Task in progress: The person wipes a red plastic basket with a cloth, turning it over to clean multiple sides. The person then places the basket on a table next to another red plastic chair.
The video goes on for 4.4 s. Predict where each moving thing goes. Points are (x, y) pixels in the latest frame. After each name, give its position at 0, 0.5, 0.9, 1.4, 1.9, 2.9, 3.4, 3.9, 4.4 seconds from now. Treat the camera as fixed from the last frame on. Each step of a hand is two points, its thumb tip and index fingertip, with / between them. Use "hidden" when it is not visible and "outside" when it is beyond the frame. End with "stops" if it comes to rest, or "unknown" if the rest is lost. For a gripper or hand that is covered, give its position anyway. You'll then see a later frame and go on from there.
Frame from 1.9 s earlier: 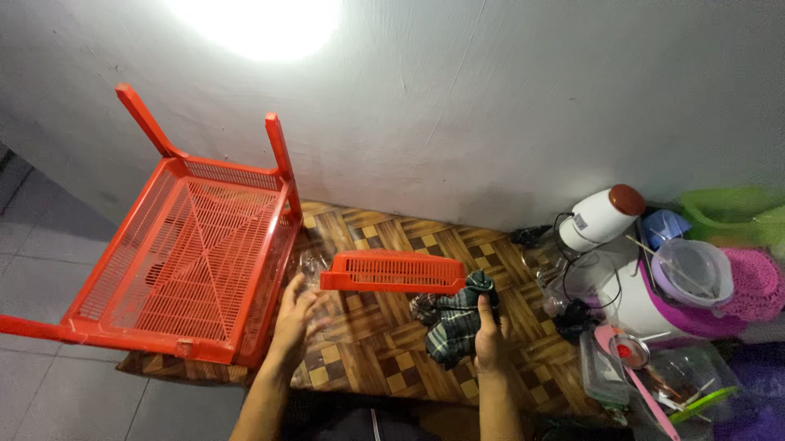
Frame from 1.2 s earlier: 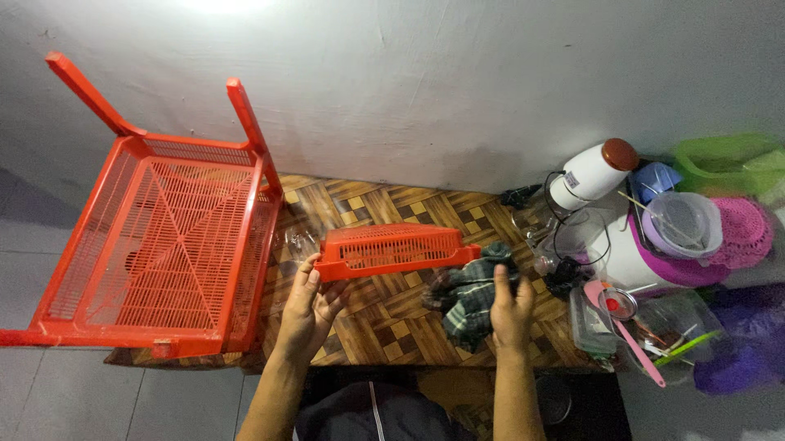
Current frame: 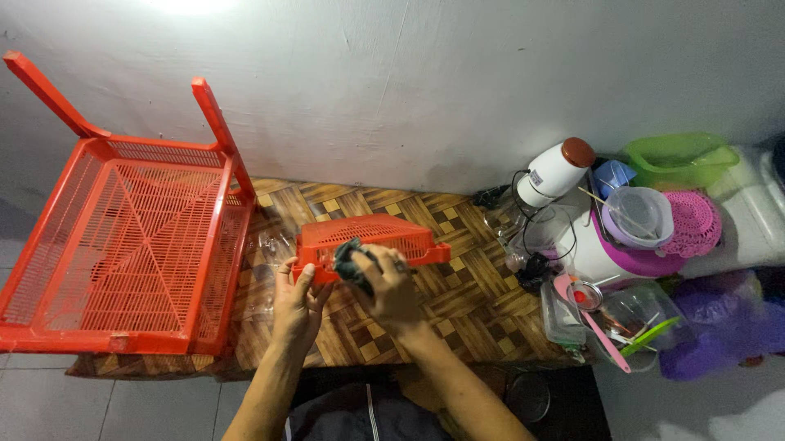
small red plastic basket: (368, 240) (358, 245) (365, 238) (360, 237) (364, 235) (359, 233) (348, 237) stops
dark green plaid cloth: (352, 265) (418, 263) (373, 273) (420, 263) (340, 270) (317, 282) (414, 247) (341, 263) (427, 242)
left hand: (307, 268)/(298, 257) (307, 273)/(282, 254) (317, 276)/(297, 255) (316, 274)/(304, 262) (298, 270)/(313, 257) (292, 272)/(308, 266) (290, 276)/(308, 271) (281, 271)/(296, 264) (280, 271)/(292, 268)
right hand: (338, 281)/(352, 254) (416, 266)/(420, 256) (371, 275)/(377, 264) (413, 262)/(425, 250) (338, 278)/(341, 258) (309, 289)/(315, 270) (412, 243)/(422, 229) (338, 261)/(341, 247) (433, 230)/(443, 221)

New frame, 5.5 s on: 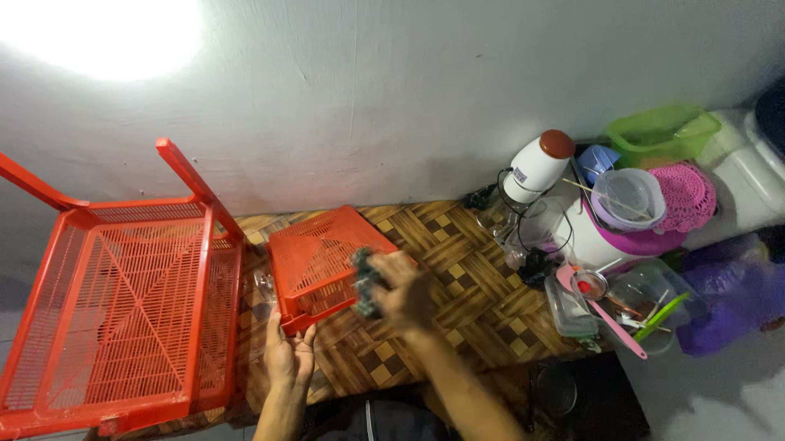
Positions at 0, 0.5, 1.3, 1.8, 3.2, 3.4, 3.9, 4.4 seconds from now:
dark green plaid cloth: (368, 281) (373, 290) (323, 300) (393, 262) (308, 311) (334, 291) (338, 287) (321, 298)
right hand: (371, 270)/(374, 258) (382, 287)/(374, 271) (313, 300)/(315, 285) (397, 253)/(395, 232) (304, 304)/(300, 291) (329, 285)/(329, 270) (338, 274)/(333, 262) (319, 297)/(316, 281)

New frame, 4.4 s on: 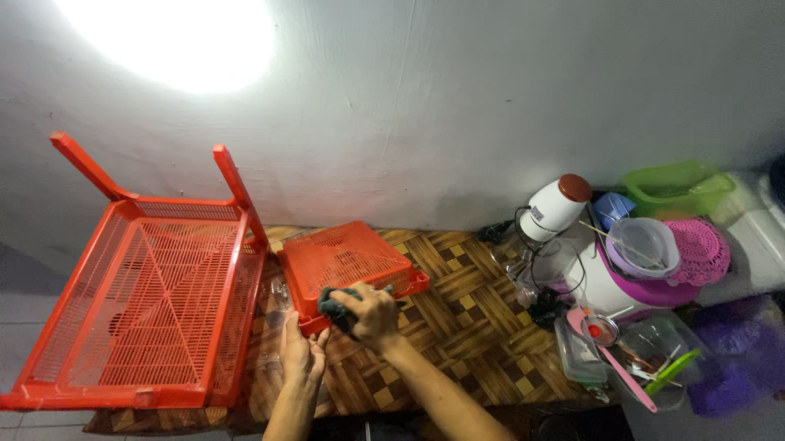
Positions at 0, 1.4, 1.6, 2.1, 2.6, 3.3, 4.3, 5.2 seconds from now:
dark green plaid cloth: (339, 307) (405, 286) (423, 281) (350, 314) (435, 283) (362, 307) (372, 308) (365, 305)
right hand: (337, 306)/(336, 290) (406, 284)/(406, 268) (428, 274)/(432, 261) (350, 312)/(346, 296) (441, 275)/(442, 259) (361, 301)/(357, 287) (371, 303)/(369, 288) (366, 297)/(363, 282)

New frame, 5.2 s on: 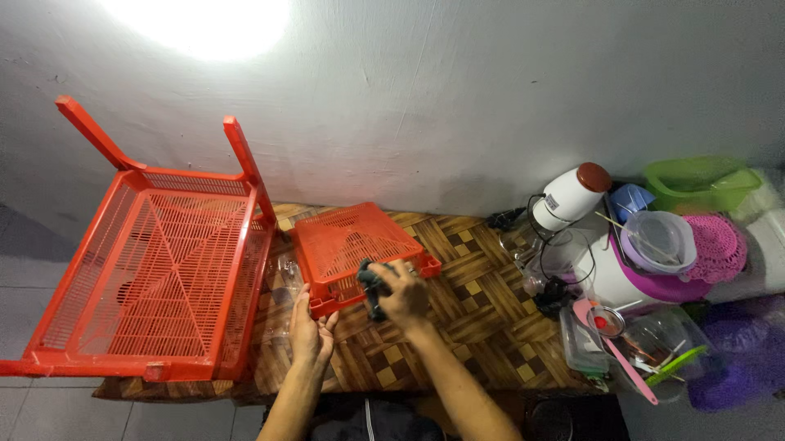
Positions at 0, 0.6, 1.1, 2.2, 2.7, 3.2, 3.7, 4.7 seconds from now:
small red plastic basket: (358, 250) (380, 265) (385, 261) (370, 265) (364, 270) (372, 269) (364, 277) (366, 269)
dark green plaid cloth: (373, 287) (447, 318) (416, 316) (336, 309) (408, 277) (381, 303) (395, 292) (326, 326)
left hand: (301, 298)/(308, 286) (307, 284)/(317, 278) (289, 265)/(320, 261) (303, 304)/(319, 297) (297, 306)/(317, 300) (312, 306)/(331, 309) (292, 313)/(314, 308) (302, 316)/(319, 313)
right hand: (373, 279)/(371, 264) (443, 288)/(448, 261) (417, 297)/(415, 286) (330, 296)/(330, 277) (415, 269)/(415, 252) (385, 281)/(385, 268) (400, 284)/(397, 263) (326, 313)/(325, 297)

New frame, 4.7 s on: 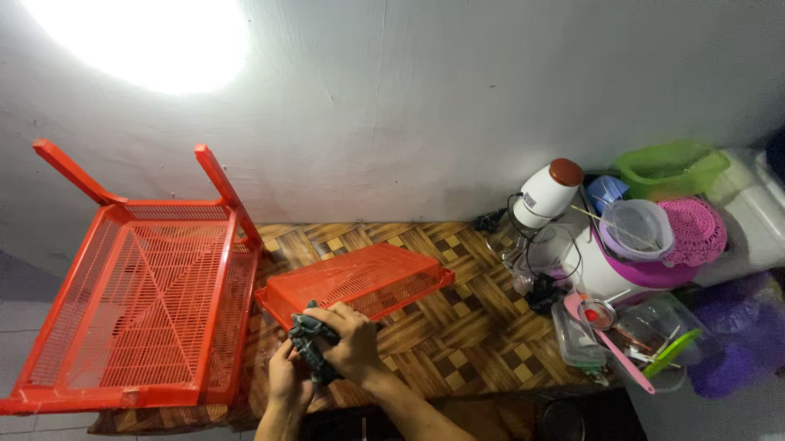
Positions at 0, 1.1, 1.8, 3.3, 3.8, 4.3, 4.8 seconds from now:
small red plastic basket: (353, 282) (352, 282) (338, 291) (340, 293) (348, 285) (347, 293) (346, 286)
dark green plaid cloth: (313, 342) (321, 344) (402, 287) (432, 288) (339, 322) (439, 296) (348, 332)
left hand: (292, 335)/(309, 330) (286, 324)/(304, 321) (271, 329)/(292, 329) (273, 333)/(292, 326) (277, 333)/(296, 328) (280, 335)/(300, 331) (284, 332)/(305, 330)
right hand: (312, 329)/(309, 313) (325, 326)/(324, 307) (418, 279)/(412, 261) (438, 266)/(439, 253) (331, 319)/(330, 303) (440, 280)/(441, 268) (346, 335)/(347, 312)

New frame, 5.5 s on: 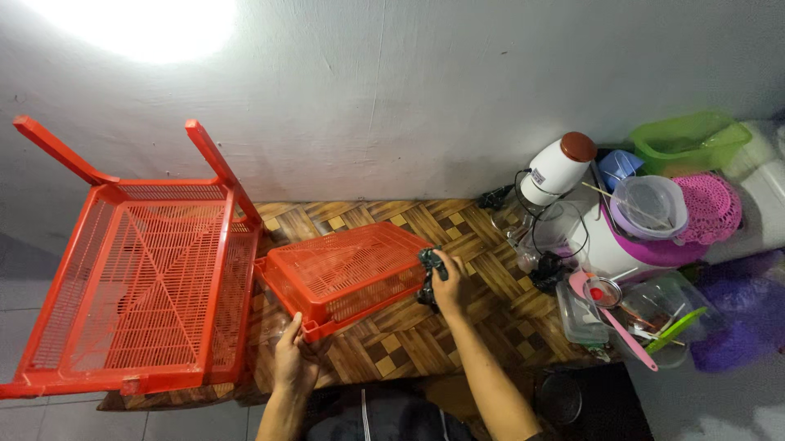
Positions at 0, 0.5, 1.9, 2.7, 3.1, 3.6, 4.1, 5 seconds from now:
small red plastic basket: (348, 272) (348, 269) (342, 264) (351, 271) (349, 264) (350, 267) (356, 265) (359, 247)
dark green plaid cloth: (430, 273) (450, 258) (363, 288) (450, 266) (387, 282) (410, 265) (448, 262) (357, 311)
left hand: (295, 315)/(315, 312) (293, 307)/(315, 304) (291, 314)/(311, 309) (300, 317)/(319, 309) (288, 304)/(307, 300) (283, 310)/(304, 304) (285, 295)/(302, 288) (342, 274)/(356, 271)
right hand: (433, 268)/(435, 251) (458, 239)/(467, 229) (372, 283)/(364, 265) (448, 245)/(449, 233) (391, 274)/(389, 263) (413, 266)/(411, 247) (461, 242)/(451, 243) (373, 303)/(378, 286)

